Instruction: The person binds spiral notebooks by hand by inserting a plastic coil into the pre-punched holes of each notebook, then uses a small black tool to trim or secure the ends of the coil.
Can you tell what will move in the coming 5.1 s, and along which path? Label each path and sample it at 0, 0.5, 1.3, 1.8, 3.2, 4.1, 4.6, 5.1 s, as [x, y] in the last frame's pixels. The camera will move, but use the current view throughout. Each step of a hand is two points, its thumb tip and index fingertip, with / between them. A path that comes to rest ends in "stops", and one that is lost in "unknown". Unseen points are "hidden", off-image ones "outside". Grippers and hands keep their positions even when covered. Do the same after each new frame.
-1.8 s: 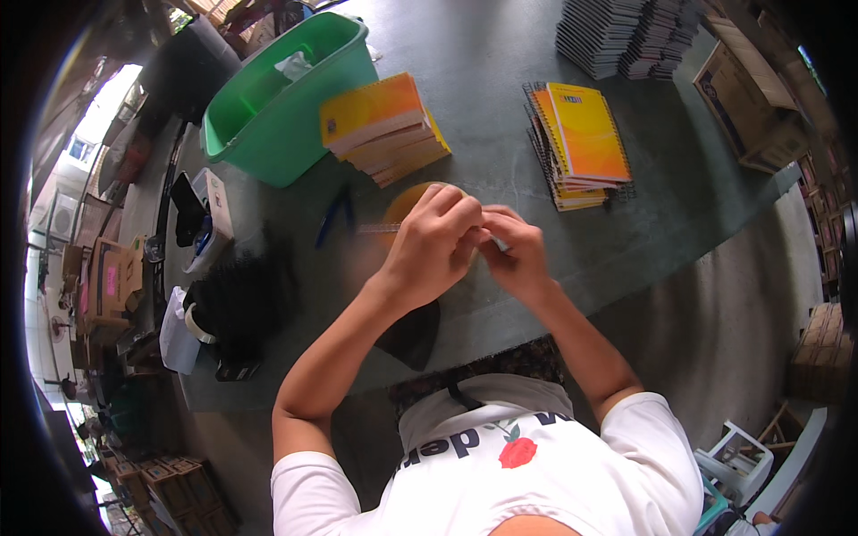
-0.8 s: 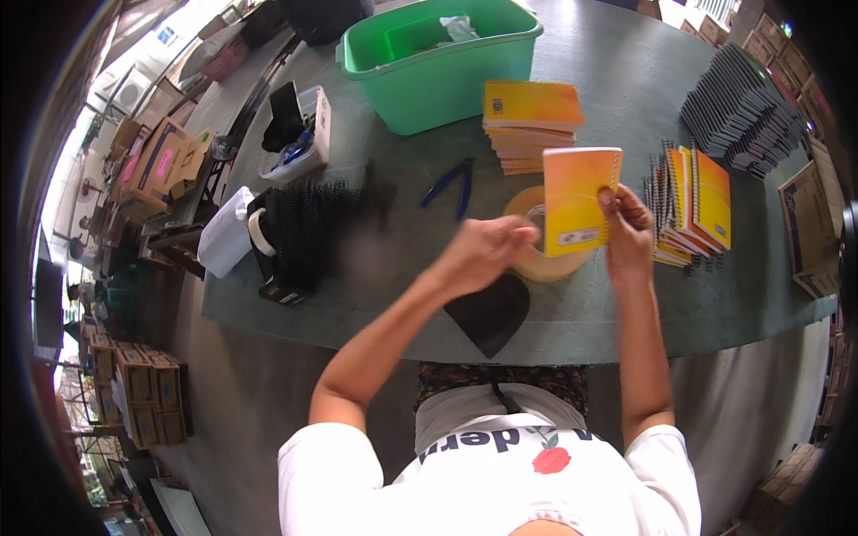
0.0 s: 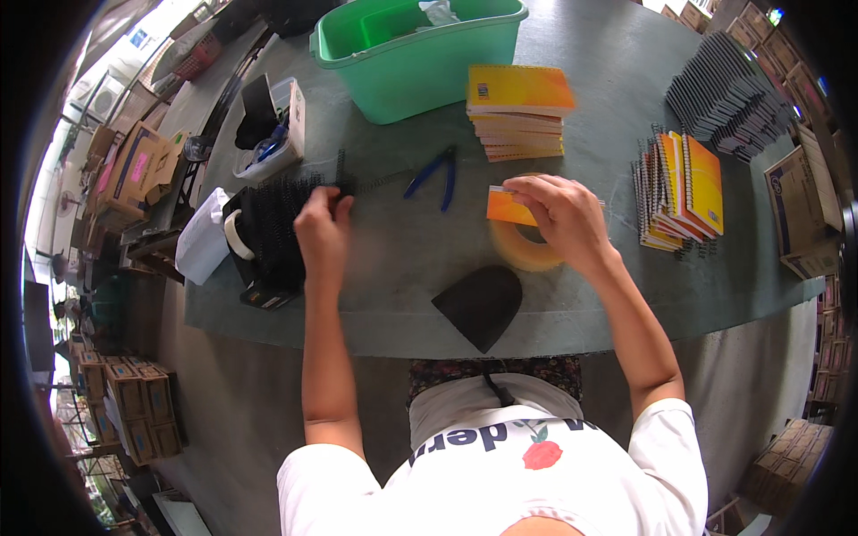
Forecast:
black rubber pad tool: [480, 306] [480, 306] [480, 306] [480, 306] [483, 308] [485, 196] [539, 201] [519, 314]
black spiral coil: [373, 184] [451, 211] [447, 197] [458, 198] [468, 196] [508, 202] [516, 204] [525, 207]
left hand: [346, 197]/[335, 196] [464, 206]/[465, 187] [476, 204]/[464, 188] [482, 202]/[478, 178] [479, 300]/[480, 263] [496, 215]/[516, 195] [533, 196]/[551, 174] [531, 288]/[538, 270]
right hand: [521, 195]/[511, 184] [509, 193]/[500, 183] [497, 198]/[503, 189] [508, 205]/[512, 193] [518, 199]/[520, 192] [553, 218]/[549, 204] stops

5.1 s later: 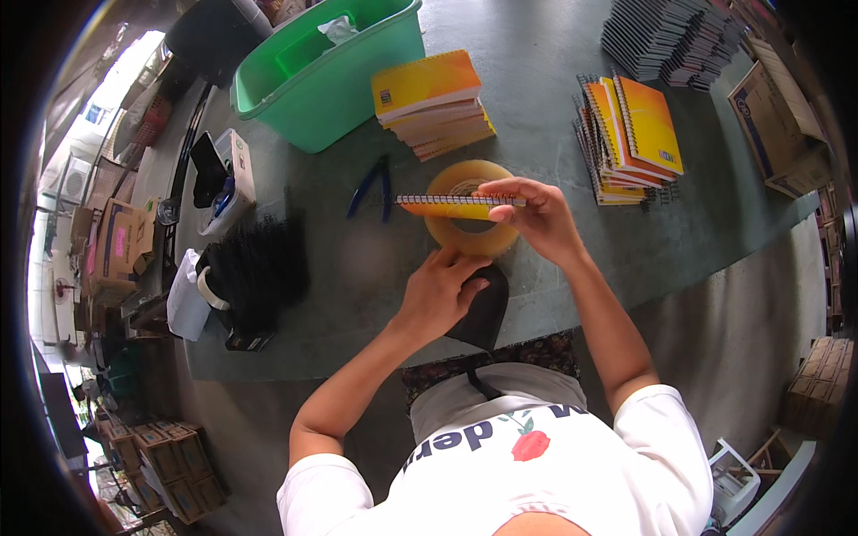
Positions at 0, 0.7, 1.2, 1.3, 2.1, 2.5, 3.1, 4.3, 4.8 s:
yellow-orange notebook: [459, 208] [473, 204] [463, 205] [464, 209] [542, 70] [636, 107] stops
yellow-orange notebook: [425, 83] [425, 83] [425, 83] [425, 83] [425, 83] [425, 83] [542, 116] [474, 198] [474, 206]
black spiral coil: [459, 200] [484, 192] [458, 191] [456, 196] hidden hidden hidden hidden hidden
left hand: [485, 279]/[489, 260] [493, 204]/[488, 186] [522, 208]/[523, 199] [520, 208]/[518, 201] [544, 75]/[555, 45] [659, 167]/[655, 129] [484, 158]/[488, 132] [403, 216]/[398, 198] [416, 207]/[403, 200]
right hand: [496, 208]/[482, 189] [509, 203]/[499, 188] [516, 206]/[510, 194] [513, 208]/[507, 193] [646, 139]/[659, 121] [670, 145]/[666, 123] [553, 136]/[544, 117] [460, 194]/[440, 180] [451, 216]/[432, 197]

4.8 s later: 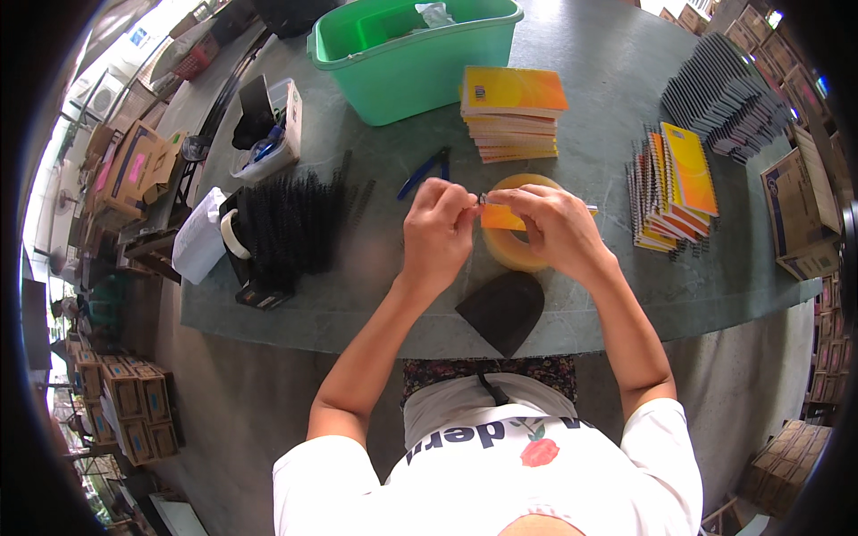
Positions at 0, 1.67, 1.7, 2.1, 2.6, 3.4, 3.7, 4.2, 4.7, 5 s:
yellow-orange notebook: [534, 217] [538, 216] [540, 216] [546, 214] [536, 216] [535, 213] [535, 216] [540, 219] [709, 181] [705, 187]
black rubber pad tool: [503, 311] [483, 194] [497, 202] [539, 251] [534, 313] [521, 308] stops
black spiral coil: [453, 204] [505, 203] [517, 204] [522, 205] [528, 207] [524, 196] [523, 200] [529, 203] hidden hidden
left hand: [480, 204]/[471, 194] [494, 214]/[518, 193] [496, 212]/[520, 190] [525, 214]/[548, 196] [544, 281]/[553, 267] [584, 231]/[596, 219] [578, 225]/[582, 211] [586, 225]/[599, 215] [502, 116]/[501, 88] [489, 113]/[494, 101]
right hand: [513, 220]/[499, 198] [557, 222]/[553, 210] [557, 221]/[553, 210] [556, 225]/[553, 202] [556, 225]/[546, 204] [563, 225]/[555, 222] [563, 225]/[554, 220] [570, 234]/[562, 224] [678, 208]/[695, 184] [635, 191]/[634, 173]

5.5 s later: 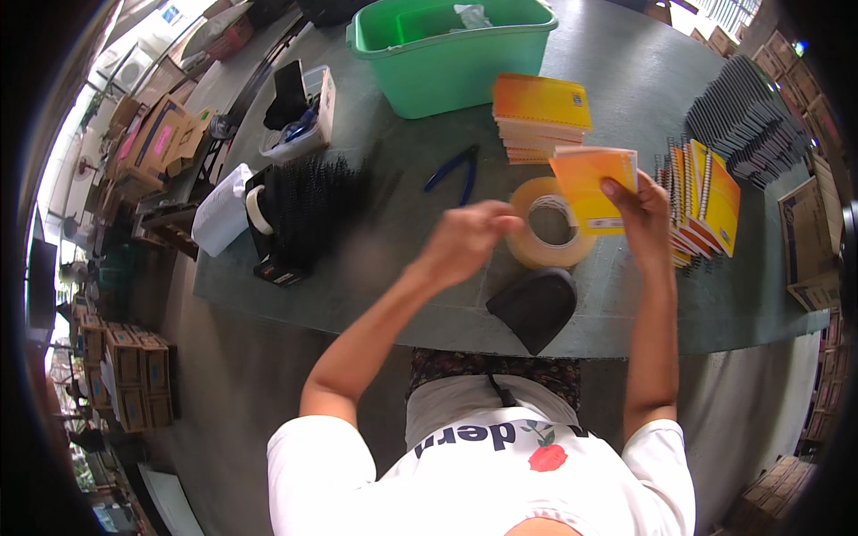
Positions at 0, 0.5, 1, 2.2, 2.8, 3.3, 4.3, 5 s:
yellow-orange notebook: [597, 189] [549, 205] [544, 203] [564, 217] [563, 215] [565, 217] [557, 226] [540, 222]
black rubber pad tool: [535, 308] [535, 308] [535, 308] [535, 308] [535, 308] [521, 221] [557, 254] [545, 316]
black spiral coil: hidden [373, 176] [369, 169] [475, 243] [473, 184] [501, 192] hidden [546, 211]
left hand: [504, 217]/[495, 216] [381, 207]/[365, 215] [369, 168]/[365, 163] [508, 200]/[506, 210] [500, 199]/[499, 184] [511, 236]/[522, 208] [543, 229]/[562, 210] [554, 279]/[563, 258]
right hand: [606, 181]/[600, 173] [541, 198]/[542, 189] [530, 194]/[533, 187] [523, 206]/[520, 198] [528, 194]/[533, 183] [578, 216]/[576, 205] [572, 235]/[569, 218] [569, 230]/[566, 205]

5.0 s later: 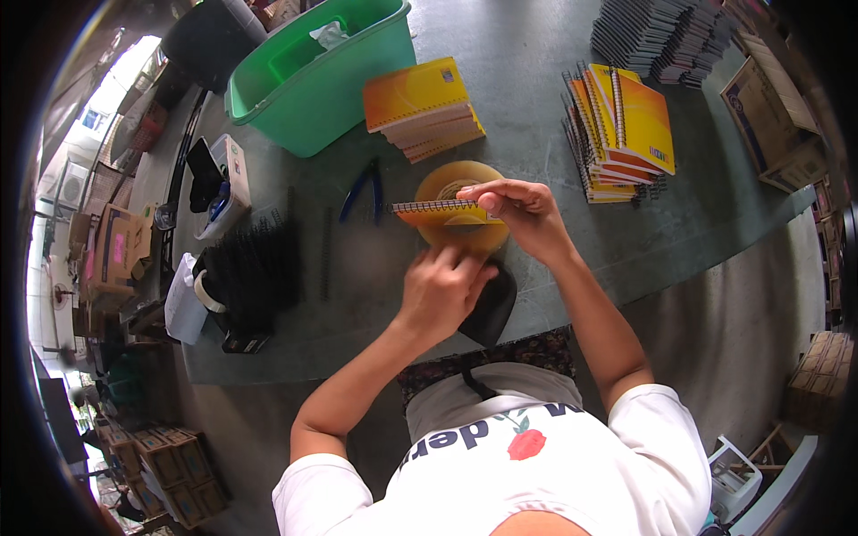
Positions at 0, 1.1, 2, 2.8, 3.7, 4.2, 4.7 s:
yellow-orange notebook: [452, 214] [456, 209] [503, 159] [611, 116] [633, 107] stops
yellow-orange notebook: [416, 91] [416, 91] [416, 91] [416, 91] [468, 181] [470, 183] [478, 186]
black spiral coil: [445, 205] [452, 199] [512, 122] hidden hidden hidden hidden
black spiral coil: [326, 257] [326, 257] [326, 257] [326, 257] [290, 235] [272, 222] [309, 228]
left hand: [481, 267]/[481, 244] [513, 206]/[512, 192] [474, 149]/[467, 126] [580, 70]/[581, 75] [378, 216]/[366, 208] [300, 235]/[291, 218] [419, 245]/[402, 190]
right hand: [476, 214]/[464, 190] [503, 209]/[499, 200] [569, 174]/[577, 150] [657, 101]/[641, 94] [481, 186]/[469, 172] [417, 186]/[407, 174] [425, 197]/[429, 186]

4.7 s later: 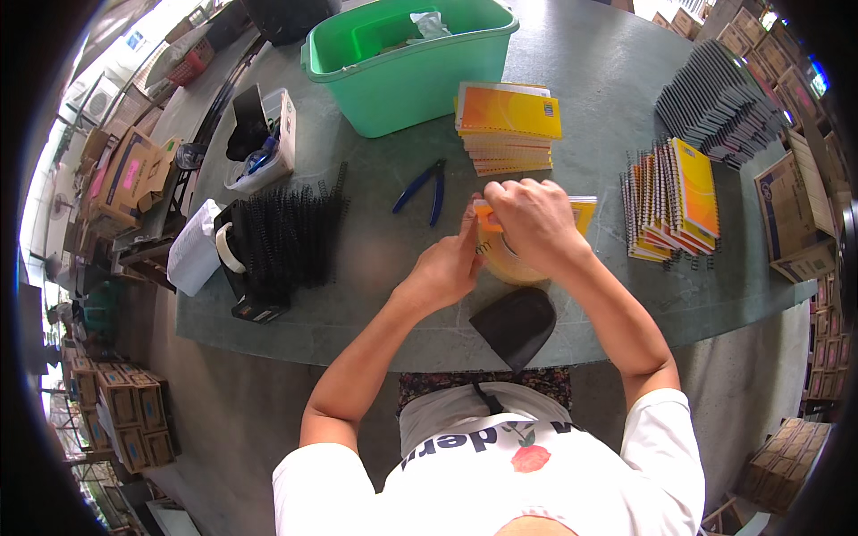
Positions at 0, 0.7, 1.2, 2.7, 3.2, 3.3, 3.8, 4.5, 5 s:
yellow-orange notebook: [536, 214] [531, 224] stops
black rubber pad tool: [515, 326] [515, 326] [515, 326] [515, 326] [474, 224] [487, 245] [486, 320] [472, 319] [472, 319]
black spiral coil: [377, 210] [435, 237] [442, 241] [446, 216] [455, 207] [457, 206] [454, 228] [457, 209] [455, 206]
left hand: [472, 256]/[469, 198] [469, 221]/[466, 205] [473, 227]/[468, 212] [472, 224]/[466, 207] [478, 246]/[498, 217] [465, 235]/[483, 208] [477, 304]/[489, 278] [478, 211]/[468, 200] [479, 207]/[463, 199]
right hand: [497, 213]/[504, 204] [511, 216]/[508, 206] [509, 226]/[501, 216] [497, 221]/[497, 206] [545, 225]/[542, 215] [544, 223]/[539, 212] [520, 227]/[516, 221] [506, 218]/[510, 214] [504, 210]/[510, 204]

